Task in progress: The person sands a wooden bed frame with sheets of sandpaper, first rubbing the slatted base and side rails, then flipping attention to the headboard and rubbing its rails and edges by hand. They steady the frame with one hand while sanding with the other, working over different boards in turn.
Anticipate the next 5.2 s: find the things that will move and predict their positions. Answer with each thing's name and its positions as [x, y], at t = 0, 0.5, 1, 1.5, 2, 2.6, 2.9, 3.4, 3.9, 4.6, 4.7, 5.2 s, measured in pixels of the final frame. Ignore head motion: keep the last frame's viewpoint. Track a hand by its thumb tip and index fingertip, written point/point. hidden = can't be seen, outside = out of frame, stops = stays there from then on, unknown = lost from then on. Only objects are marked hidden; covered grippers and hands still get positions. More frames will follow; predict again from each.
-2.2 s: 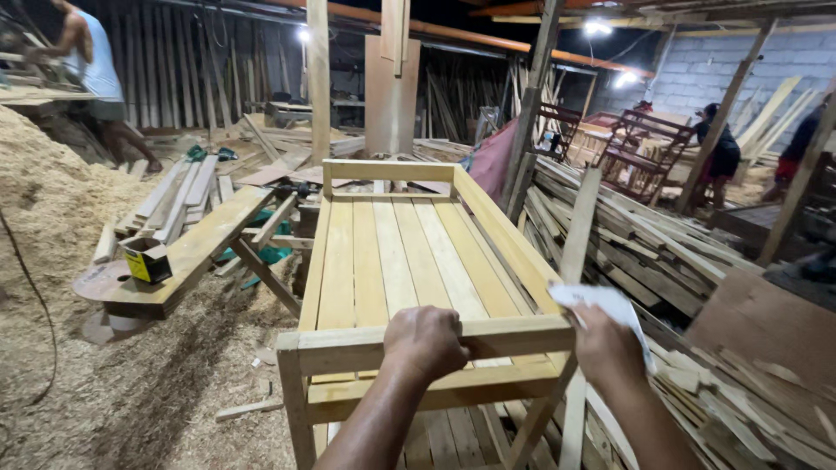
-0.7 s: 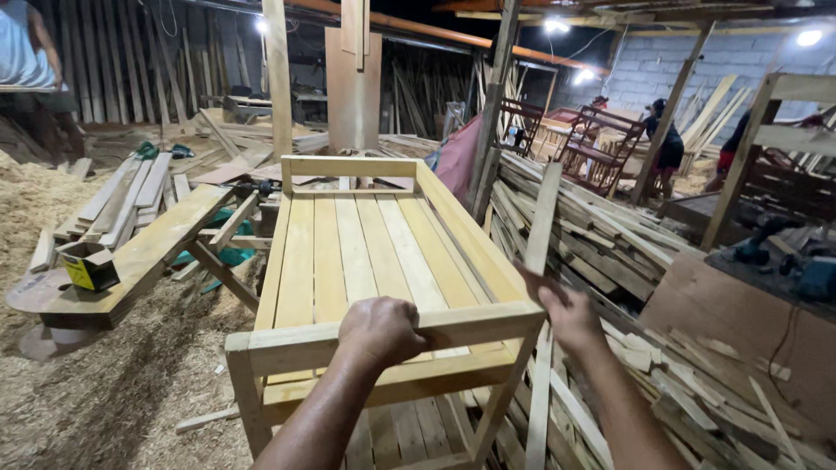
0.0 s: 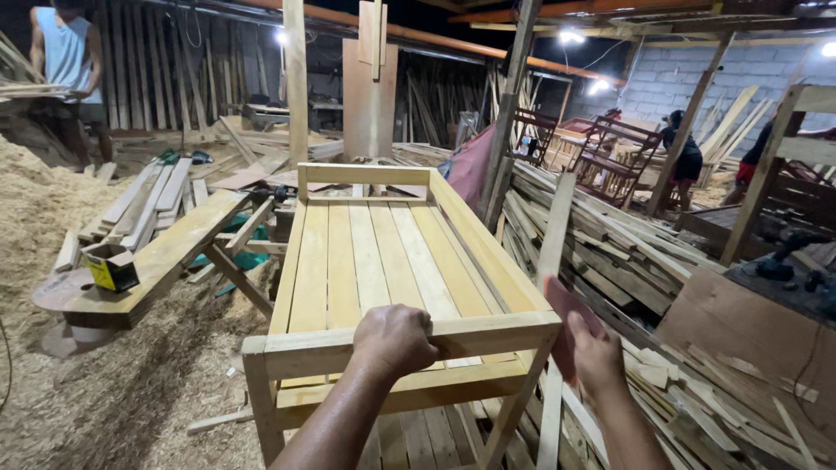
sheet of sandpaper: [570, 320] [564, 323] [558, 314] [565, 309] [554, 303] [520, 306] [434, 311] [396, 328] [393, 316] [358, 325] [369, 325] [271, 330]
left hand: [441, 351]/[421, 343] [443, 354]/[422, 347] [448, 360]/[418, 356] [438, 354]/[420, 350] [415, 369]/[377, 354] [382, 377]/[353, 353] [379, 381]/[354, 357] [387, 380]/[354, 290] [402, 344]/[391, 289] [379, 339]/[385, 315] [391, 343]/[396, 302] [301, 344]/[317, 316]
right hand: [572, 313]/[562, 310] [540, 348]/[545, 331] [535, 319]/[523, 318] [531, 309]/[523, 298] [533, 315]/[525, 310] [498, 321]/[488, 302] [415, 335]/[419, 336] [391, 334]/[401, 338] [391, 342]/[387, 334] [466, 297]/[472, 314] [465, 296]/[471, 313] [451, 297]/[469, 326]

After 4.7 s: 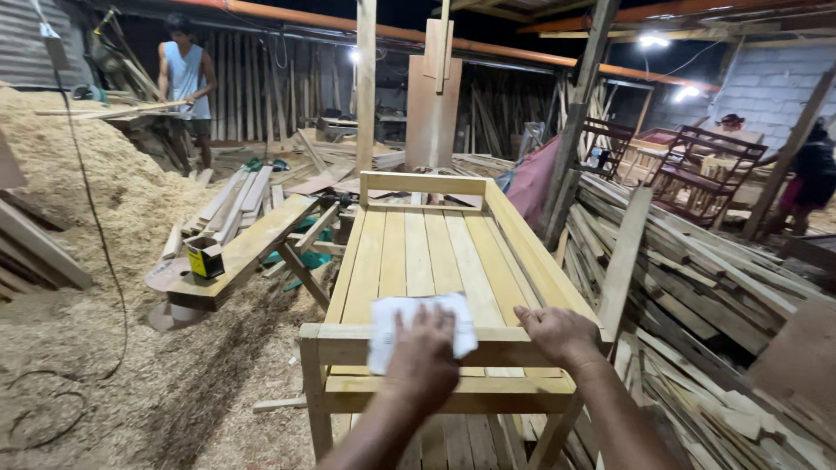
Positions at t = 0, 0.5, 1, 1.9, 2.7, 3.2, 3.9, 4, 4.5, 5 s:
sheet of sandpaper: [422, 329] [334, 325] [291, 325] [280, 328] [290, 325] [293, 330] [289, 329] [307, 310] [290, 331] [298, 357]
left hand: [442, 348]/[450, 309] [359, 341]/[375, 316] [328, 325]/[334, 306] [298, 336]/[307, 336] [321, 335]/[318, 334] [307, 348]/[322, 340] [324, 329]/[315, 332] [305, 320]/[320, 344] [293, 341]/[300, 316] [330, 376]/[317, 340]
right hand: [520, 310]/[526, 328] [505, 309]/[523, 341] [472, 308]/[490, 333] [477, 311]/[496, 338] [407, 331]/[437, 349] [378, 383]/[404, 351] stops

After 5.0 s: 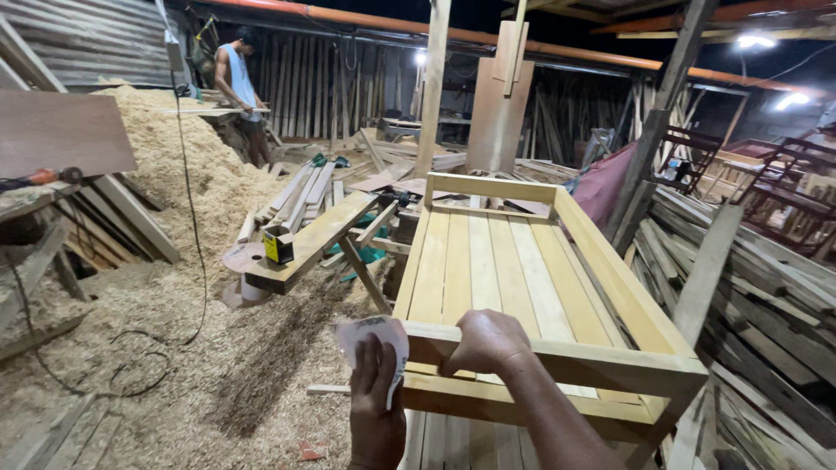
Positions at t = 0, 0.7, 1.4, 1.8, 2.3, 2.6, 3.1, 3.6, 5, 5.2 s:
sheet of sandpaper: [374, 346] [385, 312] [370, 303] [386, 293] [361, 299] [375, 306] [382, 305] [368, 293] [362, 315] [394, 319]
left hand: [402, 368]/[392, 332] [405, 346]/[404, 311] [402, 330]/[398, 309] [386, 305]/[385, 298] [355, 311]/[366, 306] [402, 325]/[398, 298] [398, 344]/[399, 305] [380, 308]/[375, 284] [406, 305]/[391, 303] [423, 325]/[417, 332]
right hand: [447, 378]/[466, 352] [450, 374]/[467, 352] [445, 374]/[464, 349] [447, 371]/[465, 349] [446, 371]/[467, 346] [446, 370]/[464, 346] [447, 370]/[466, 347] [449, 367]/[465, 347] [443, 366]/[462, 342] [445, 361]/[464, 343]

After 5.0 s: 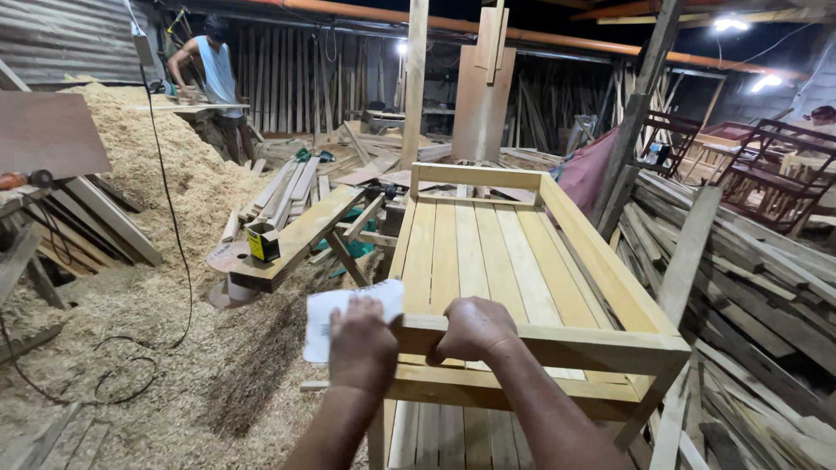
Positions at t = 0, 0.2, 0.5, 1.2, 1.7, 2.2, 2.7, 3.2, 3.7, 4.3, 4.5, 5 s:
sheet of sandpaper: [350, 316] [383, 319] [380, 322] [347, 314] [359, 315] [376, 318] [403, 325] [381, 320] [351, 313] [357, 315] [383, 321] [353, 314]
left hand: [396, 304]/[379, 302] [414, 324]/[408, 331] [412, 333]/[407, 334] [381, 313]/[382, 328] [394, 320]/[387, 326] [394, 329]/[404, 328] [419, 327]/[423, 305] [397, 332]/[404, 318] [370, 331]/[383, 321] [380, 328]/[386, 325] [401, 341]/[409, 331] [372, 323]/[384, 322]

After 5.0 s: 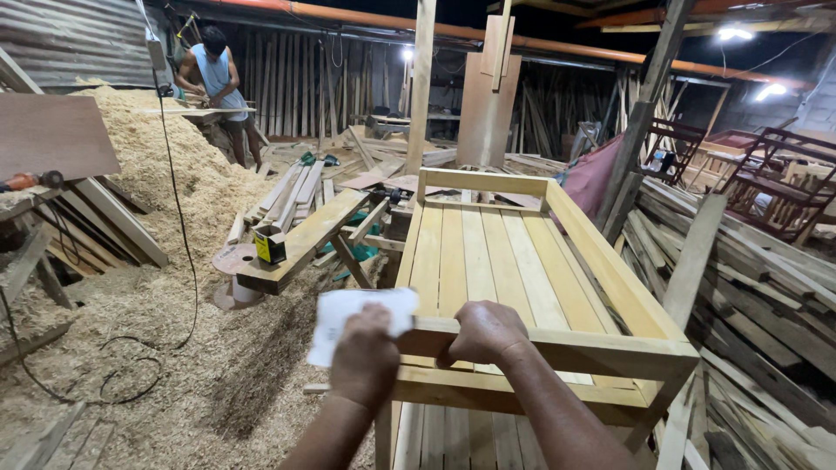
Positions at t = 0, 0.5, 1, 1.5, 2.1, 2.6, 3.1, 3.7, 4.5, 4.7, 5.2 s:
sheet of sandpaper: [361, 321] [353, 319] [354, 318] [367, 323] [369, 300] [365, 301] [373, 305] [360, 316] [402, 331] [357, 320] [355, 318]
left hand: [380, 330]/[391, 329] [378, 325]/[383, 323] [374, 324]/[378, 311] [386, 327]/[396, 332] [370, 309]/[380, 329] [367, 312]/[372, 333] [368, 316]/[383, 339] [388, 313]/[384, 307] [418, 351]/[424, 317] [387, 332]/[395, 319] [381, 337]/[389, 297]
right hand: [442, 369]/[461, 345] [441, 370]/[461, 346] [443, 370]/[462, 345] [442, 368]/[461, 344] [441, 370]/[461, 344] [445, 367]/[462, 343] [442, 367]/[460, 344] [440, 367]/[458, 343] [441, 355]/[460, 346] [452, 361]/[477, 339] [490, 346]/[529, 350]

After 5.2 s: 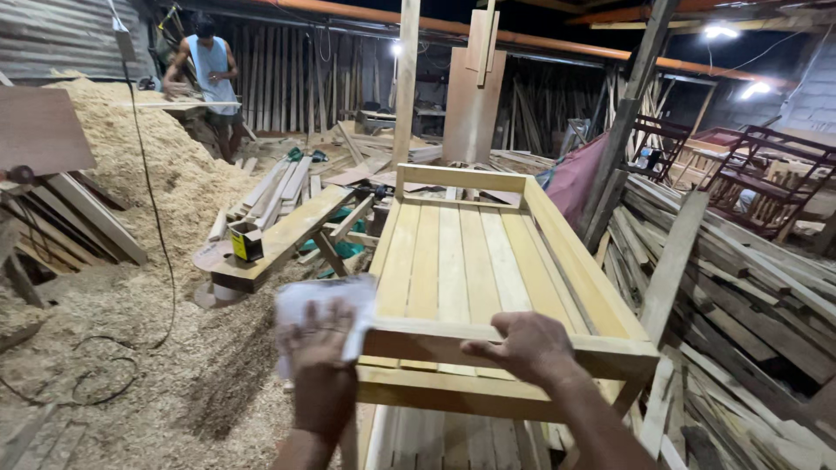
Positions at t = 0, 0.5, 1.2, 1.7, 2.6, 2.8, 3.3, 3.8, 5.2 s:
sheet of sandpaper: [324, 320] [389, 313] [442, 206] [423, 171] [396, 147] [401, 143] [434, 137] [433, 127] [368, 162]
slatted wooden bed frame: [470, 278] [475, 274] [479, 212] [479, 215] [468, 183] [467, 179] [475, 178] [474, 175] [464, 172]
left hand: [351, 339]/[360, 298] [410, 337]/[416, 303] [441, 229]/[461, 201] [429, 190]/[446, 163] [415, 160]/[418, 153] [425, 149]/[423, 128] [434, 148]/[440, 130] [444, 139]/[446, 117] [391, 172]/[377, 152]
right hand: [464, 347]/[505, 351] [471, 305]/[490, 324] [520, 183]/[525, 200] [537, 153]/[539, 175] [498, 128]/[502, 134] [498, 123]/[501, 130] [503, 126]/[508, 135] [504, 124]/[510, 133] [488, 120]/[494, 129]

